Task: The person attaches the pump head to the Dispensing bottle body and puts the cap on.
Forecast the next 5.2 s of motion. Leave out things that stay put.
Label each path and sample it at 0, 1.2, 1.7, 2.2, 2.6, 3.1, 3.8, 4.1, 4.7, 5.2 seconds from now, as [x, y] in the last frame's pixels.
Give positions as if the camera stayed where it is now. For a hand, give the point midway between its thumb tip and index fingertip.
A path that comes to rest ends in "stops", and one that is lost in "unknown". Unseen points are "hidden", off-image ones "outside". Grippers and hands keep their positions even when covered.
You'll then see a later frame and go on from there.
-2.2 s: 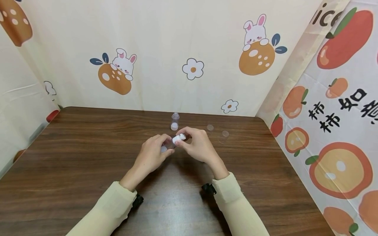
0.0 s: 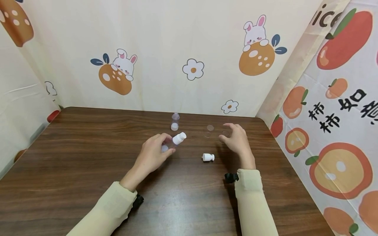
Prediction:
clear plastic cap: hidden [225, 137] [226, 133] [222, 129] [213, 126] [203, 126] [189, 130] [187, 131] [185, 132] [183, 134]
right hand: [223, 131] [223, 134] [224, 131] [221, 126] [216, 123] [206, 123] [192, 128] [189, 130] [186, 132] [184, 133]

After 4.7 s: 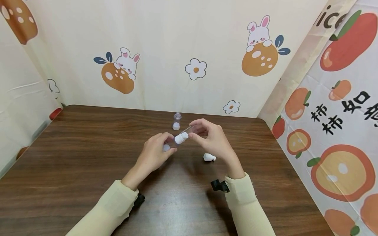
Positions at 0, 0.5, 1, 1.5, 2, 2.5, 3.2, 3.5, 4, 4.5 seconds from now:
clear plastic cap: [188, 132] [186, 134] [185, 135] stops
right hand: [189, 131] [186, 133] [185, 134] [183, 135] [183, 136] [182, 137] [183, 137] [183, 137] stops

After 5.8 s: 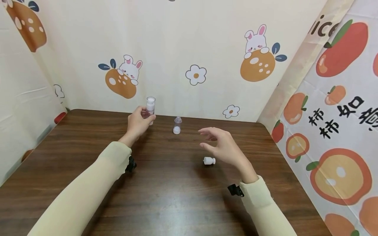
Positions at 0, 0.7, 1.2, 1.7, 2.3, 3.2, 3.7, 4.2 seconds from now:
clear plastic cap: [151, 103] [152, 109] stops
left hand: [151, 112] [152, 117] [153, 119] [153, 119] [146, 116] [171, 125] [175, 122] [178, 122]
right hand: [200, 140] [201, 142] [200, 142] [199, 142] [203, 140] [209, 136] stops

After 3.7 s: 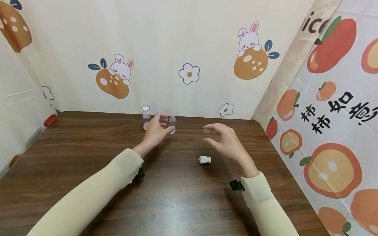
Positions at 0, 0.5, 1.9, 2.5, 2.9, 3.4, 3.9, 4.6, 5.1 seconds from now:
clear bottle body: [172, 125] [172, 124] [171, 123] [167, 122] [165, 126] [163, 131] [164, 138] stops
left hand: [169, 122] [172, 122] [172, 124] [168, 124] [165, 128] [163, 133] [164, 141] [165, 144] [166, 144]
right hand: [204, 134] [206, 135] [204, 137] [204, 137] [204, 137] [203, 138] [202, 141] [204, 153] [203, 159]

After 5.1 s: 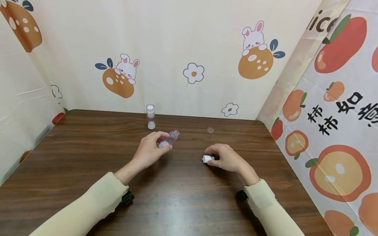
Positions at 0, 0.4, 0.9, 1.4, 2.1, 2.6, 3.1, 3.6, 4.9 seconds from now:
white pump head: [208, 159] [208, 158] [208, 154] [202, 142] [193, 134] [189, 131] [187, 130] [185, 130] [183, 132]
right hand: [206, 159] [207, 161] [206, 156] [199, 144] [189, 135] [186, 132] [184, 132] stops

